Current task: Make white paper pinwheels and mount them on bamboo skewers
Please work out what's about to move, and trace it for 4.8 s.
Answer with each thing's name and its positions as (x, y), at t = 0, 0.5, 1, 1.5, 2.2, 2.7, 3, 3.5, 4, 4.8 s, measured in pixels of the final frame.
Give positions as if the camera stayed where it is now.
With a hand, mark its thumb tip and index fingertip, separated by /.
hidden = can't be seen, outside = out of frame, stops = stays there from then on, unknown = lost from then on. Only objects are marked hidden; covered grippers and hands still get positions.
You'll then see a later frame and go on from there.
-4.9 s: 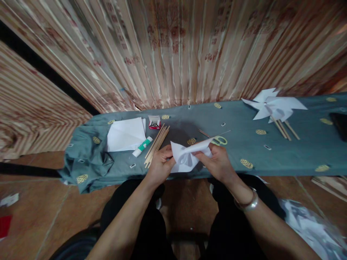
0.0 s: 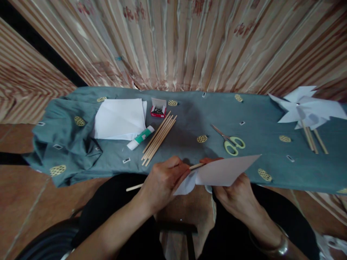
white paper pinwheel: (209, 174) (209, 176) (210, 180) (202, 168) (200, 163) (191, 143) (185, 125) (180, 113) (186, 107) (197, 102)
bamboo skewer: (165, 177) (165, 180) (164, 183) (167, 174) (171, 167) (172, 163) (173, 161) (178, 150) (182, 145) (190, 141)
left hand: (190, 174)/(193, 174) (190, 177)/(190, 178) (188, 181)/(189, 181) (188, 167)/(192, 169) (188, 162)/(192, 165) (185, 149)/(184, 153) (180, 138)/(180, 140) (183, 131)/(177, 131) (186, 133)/(182, 130) (195, 141)/(190, 135)
right hand: (216, 175)/(202, 165) (215, 177)/(199, 167) (213, 180)/(197, 171) (207, 168)/(197, 156) (209, 163)/(203, 149) (214, 153)/(237, 123) (220, 145)/(222, 130) (174, 164)/(173, 164) (177, 160)/(176, 162) (225, 137)/(221, 136)

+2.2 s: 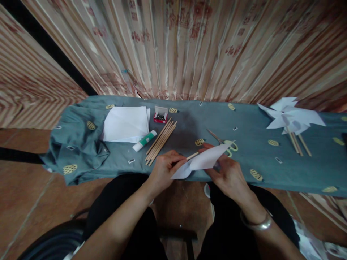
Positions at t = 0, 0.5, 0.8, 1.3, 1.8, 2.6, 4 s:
white paper pinwheel: (197, 162) (190, 145) (185, 129) (181, 119) (185, 114) (194, 110) (202, 116)
bamboo skewer: (172, 165) (173, 163) (174, 161) (179, 151) (182, 147) (189, 143) (197, 145)
left hand: (188, 161)/(191, 164) (184, 150)/(184, 154) (180, 140)/(180, 142) (182, 134)/(178, 134) (185, 135)/(182, 133) (193, 143)/(189, 138) (201, 149)/(197, 143)
right hand: (206, 162)/(200, 150) (209, 152)/(227, 127) (214, 146)/(216, 133) (175, 163)/(174, 164) (178, 159)/(176, 162) (218, 140)/(216, 138) (203, 145)/(202, 149)

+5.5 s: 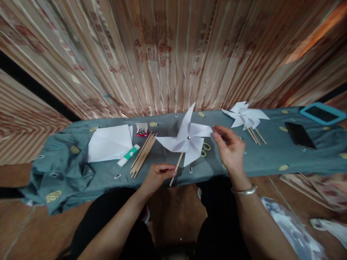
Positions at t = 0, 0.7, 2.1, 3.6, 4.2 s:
white paper pinwheel: (189, 138) (182, 133) (180, 130) (176, 128) (175, 127)
bamboo skewer: (179, 162) (175, 160) (174, 159) (171, 154) (171, 153)
left hand: (179, 174)/(179, 170) (175, 169)/(175, 166) (176, 166)/(176, 162) (171, 164)/(171, 161) (172, 164)/(172, 160)
right hand: (213, 134)/(215, 128) (202, 140)/(201, 141) (176, 153)/(177, 160) (189, 147)/(190, 148) (180, 151)/(182, 156)

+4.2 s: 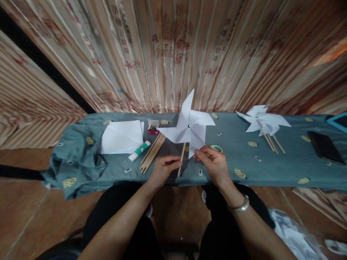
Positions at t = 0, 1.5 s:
right hand: (194, 151)/(195, 156) (214, 141)/(213, 141)

